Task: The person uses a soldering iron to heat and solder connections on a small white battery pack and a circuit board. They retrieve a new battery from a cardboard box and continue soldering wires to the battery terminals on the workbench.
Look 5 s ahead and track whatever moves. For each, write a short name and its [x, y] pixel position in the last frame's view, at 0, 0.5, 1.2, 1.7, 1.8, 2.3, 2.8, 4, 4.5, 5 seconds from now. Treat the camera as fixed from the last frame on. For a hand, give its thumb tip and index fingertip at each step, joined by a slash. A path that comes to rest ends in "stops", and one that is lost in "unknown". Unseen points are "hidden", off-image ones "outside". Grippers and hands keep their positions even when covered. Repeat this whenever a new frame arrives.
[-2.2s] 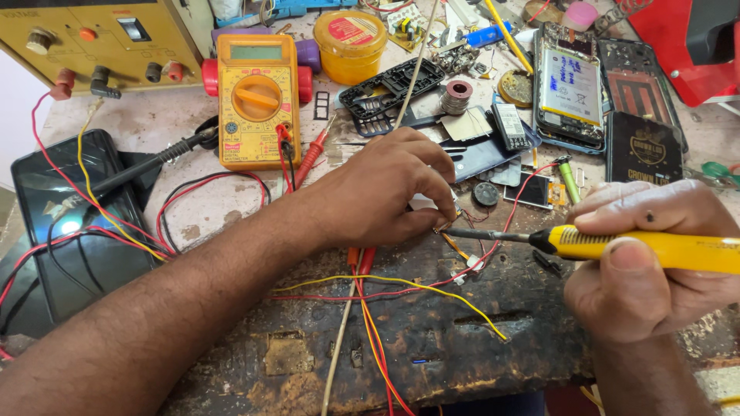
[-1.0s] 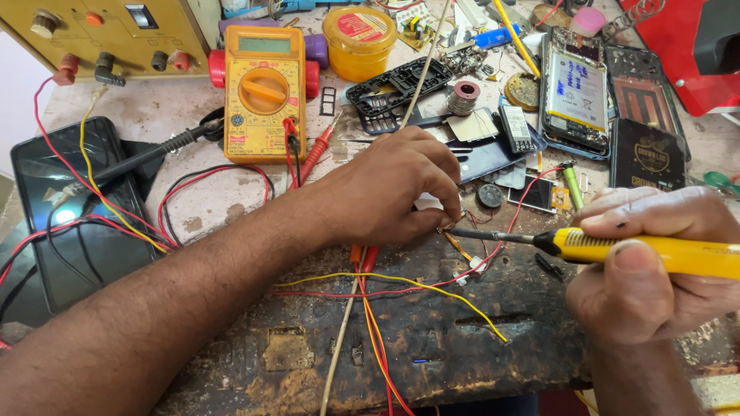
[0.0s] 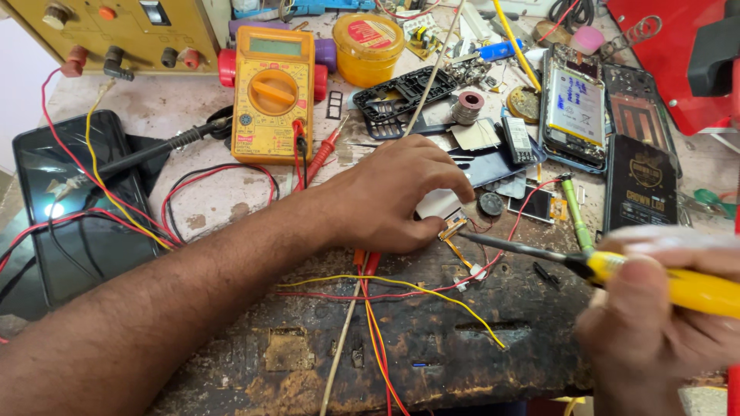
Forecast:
yellow soldering iron: [613, 269] [595, 261] [591, 262] [588, 264] [588, 265] [590, 267] [591, 266] [632, 250] stops
left hand: [437, 223]/[463, 208] [439, 228]/[464, 204] [439, 228]/[461, 212] [439, 226]/[461, 212] [439, 226]/[461, 212] [440, 225]/[462, 215] [445, 223]/[463, 208] [428, 241]/[443, 203] [445, 226]/[444, 202] [438, 230]/[444, 193]
right hand: [632, 277]/[638, 277] [606, 246]/[621, 256] [601, 246]/[617, 249] [601, 247]/[615, 251] [600, 248]/[614, 252] [592, 251]/[606, 253] [603, 251]/[616, 258] [669, 242]/[668, 244] [675, 243]/[673, 245] [675, 241]/[674, 244]

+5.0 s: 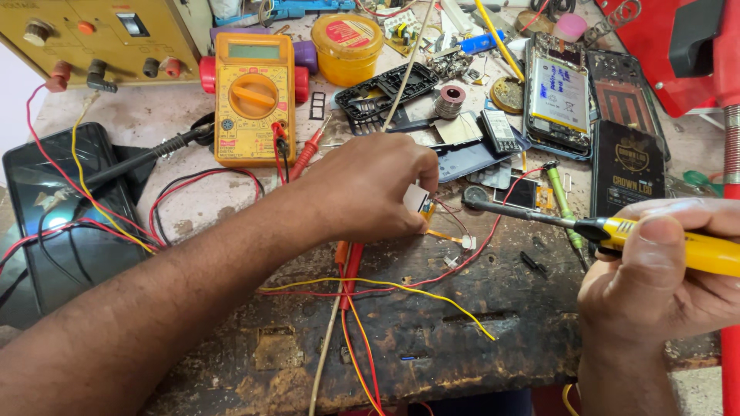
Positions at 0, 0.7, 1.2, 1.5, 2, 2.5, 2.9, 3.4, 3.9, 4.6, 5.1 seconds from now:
yellow soldering iron: [619, 233] [616, 234] [617, 235] [620, 237] [620, 236] [617, 241] [621, 241] [621, 218] [623, 219] [577, 285] [554, 288]
small white battery pack with wires: [415, 203] [412, 211] [414, 213] [413, 216] [415, 216] [417, 215] [417, 212] [426, 209] [429, 208] hidden hidden
left hand: [422, 225]/[426, 188] [423, 249]/[429, 198] [423, 243]/[421, 198] [424, 236]/[427, 202] [416, 231]/[428, 205] [417, 217]/[426, 211] [418, 216]/[430, 208] [420, 223]/[436, 198] [420, 212]/[430, 204] [418, 202]/[427, 206] [417, 204]/[419, 203]
right hand: [654, 224]/[656, 227] [656, 225]/[652, 230] [653, 225]/[650, 230] [651, 227]/[648, 233] [648, 230]/[645, 236] [647, 231]/[642, 237] [644, 235]/[639, 242] [634, 236]/[630, 243] [631, 233]/[627, 240] [581, 281]/[592, 284] [548, 275]/[567, 283]

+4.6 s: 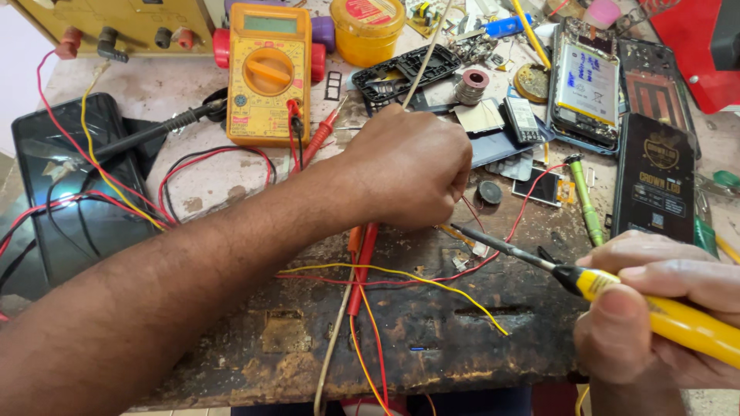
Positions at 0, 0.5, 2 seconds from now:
yellow soldering iron: [601, 287] [576, 288] [577, 293]
right hand: [607, 283]/[617, 286] [572, 275]/[589, 283] [570, 274]/[585, 277]

